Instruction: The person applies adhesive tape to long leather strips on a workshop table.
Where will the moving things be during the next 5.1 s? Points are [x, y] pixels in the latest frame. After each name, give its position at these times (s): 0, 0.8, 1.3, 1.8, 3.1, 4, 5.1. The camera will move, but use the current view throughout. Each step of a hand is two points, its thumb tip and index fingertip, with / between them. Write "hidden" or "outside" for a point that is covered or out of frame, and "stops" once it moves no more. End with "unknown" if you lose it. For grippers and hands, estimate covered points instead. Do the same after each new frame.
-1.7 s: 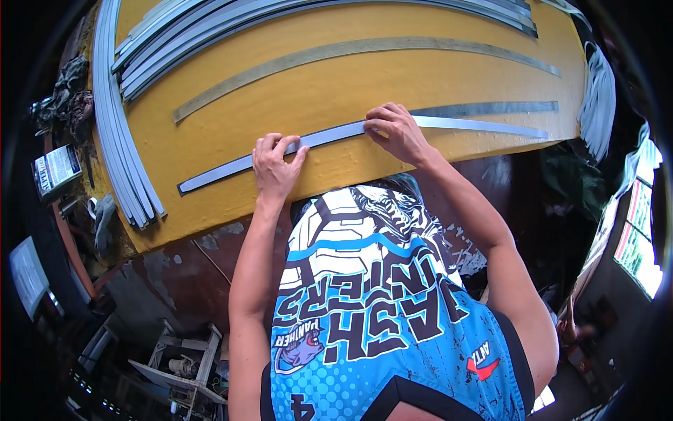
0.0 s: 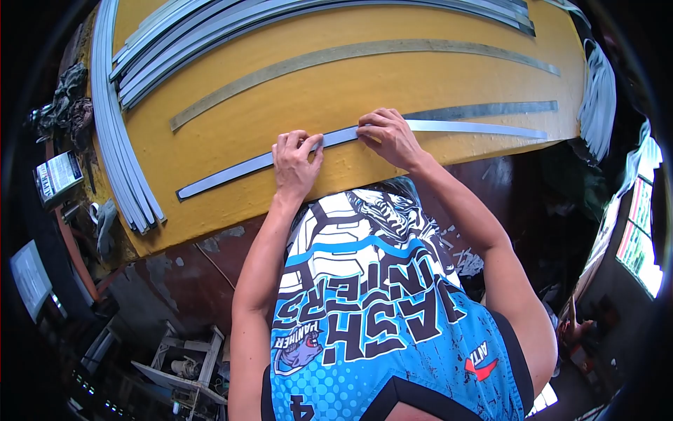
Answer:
light gray tape strip: [347, 135] [366, 130] [373, 127] [376, 126] [381, 125] [411, 118] [417, 117]
left hand: [320, 149]/[317, 139] [347, 139]/[344, 130] [346, 140]/[342, 130] [346, 140]/[341, 131] [389, 129]/[387, 119] [400, 127]/[395, 117] [400, 125]/[396, 118]
right hand: [364, 139]/[361, 133] [385, 135]/[383, 126] [410, 128]/[409, 123] [409, 128]/[407, 121] [407, 128]/[405, 121] [456, 122]/[457, 114] [455, 119]/[455, 113]

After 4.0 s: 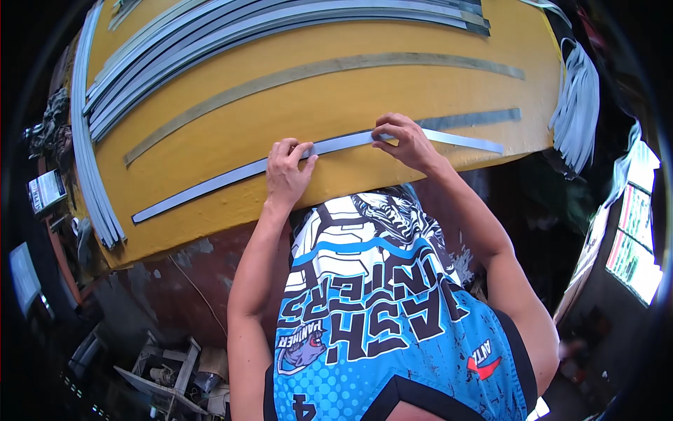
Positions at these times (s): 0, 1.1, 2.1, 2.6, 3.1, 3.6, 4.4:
light gray tape strip: [323, 146] [331, 145] [332, 144] [332, 144] [346, 142] [358, 139] [360, 138]
left hand: [313, 157]/[307, 146] [313, 154]/[308, 147] [313, 155]/[308, 146] [320, 164]/[309, 144] [364, 153]/[359, 139] [366, 144]/[367, 134] unknown
right hand: [375, 145]/[376, 137] [378, 141]/[376, 135] [377, 142]/[376, 135] [376, 142]/[375, 136] [376, 144]/[374, 136] [420, 136]/[420, 126] [425, 135]/[423, 129]

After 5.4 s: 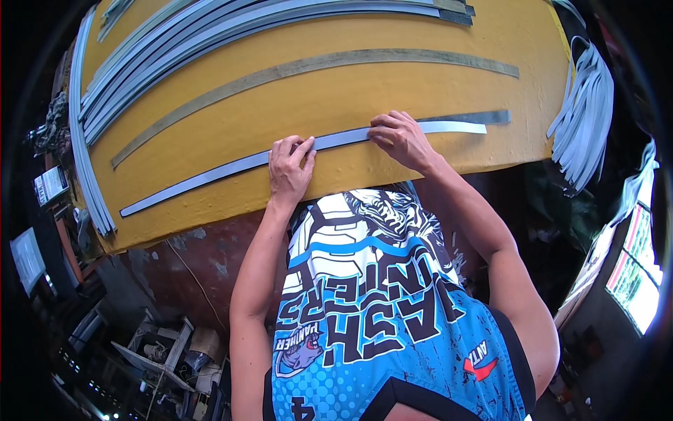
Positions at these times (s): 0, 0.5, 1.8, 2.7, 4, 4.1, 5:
light gray tape strip: [301, 147] [301, 147] [301, 147] [312, 146] [312, 146] [312, 146] [353, 136]

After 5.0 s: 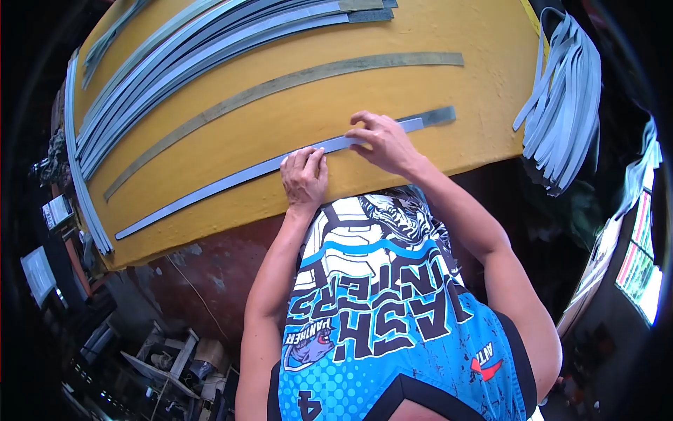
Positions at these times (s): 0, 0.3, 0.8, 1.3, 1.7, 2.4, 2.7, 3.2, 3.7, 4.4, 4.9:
light gray tape strip: [263, 168] [266, 167] [267, 167] [267, 167] [268, 167] [268, 166] [269, 165] [270, 165] [282, 160] [291, 158] [296, 156]
left hand: [323, 159]/[321, 148] [327, 154]/[324, 143] [328, 153]/[324, 142] [327, 153]/[324, 143] [327, 153]/[324, 143] [327, 154]/[323, 142] [327, 154]/[323, 143] [333, 163]/[322, 142] [377, 159]/[367, 132] [377, 137]/[373, 127] [380, 137]/[375, 127]
right hand: [353, 146]/[350, 139] [385, 139]/[381, 133] [386, 136]/[384, 125] [387, 140]/[385, 127] [387, 137]/[385, 126] [387, 137]/[386, 127] [387, 137]/[386, 126] [386, 136]/[385, 127] [385, 137]/[383, 126] [417, 131]/[411, 117] [418, 127]/[416, 118]

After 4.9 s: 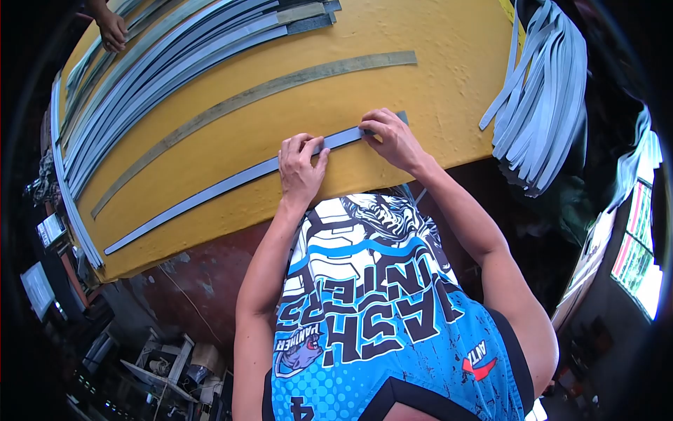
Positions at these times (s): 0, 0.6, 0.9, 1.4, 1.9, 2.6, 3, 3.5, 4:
light gray tape strip: [242, 178] [243, 177] [244, 177] [249, 175] [242, 176] [233, 177] [184, 201] [218, 186] [238, 185]
dark gray leather strip: [253, 171] [253, 171] [253, 171] [253, 171] [253, 171] [253, 171] [253, 171] [253, 171] [278, 164]
left hand: [325, 151]/[320, 142] [326, 151]/[320, 142] [326, 151]/[319, 142] [354, 167]/[336, 136] unknown
right hand: [366, 137]/[363, 128] [365, 136]/[363, 128] [365, 136]/[362, 127] [374, 130]/[363, 124] [385, 123]/[374, 119] [356, 154]/[355, 124] [335, 146]/[352, 116] [431, 110]/[456, 103] [451, 114]/[475, 110]

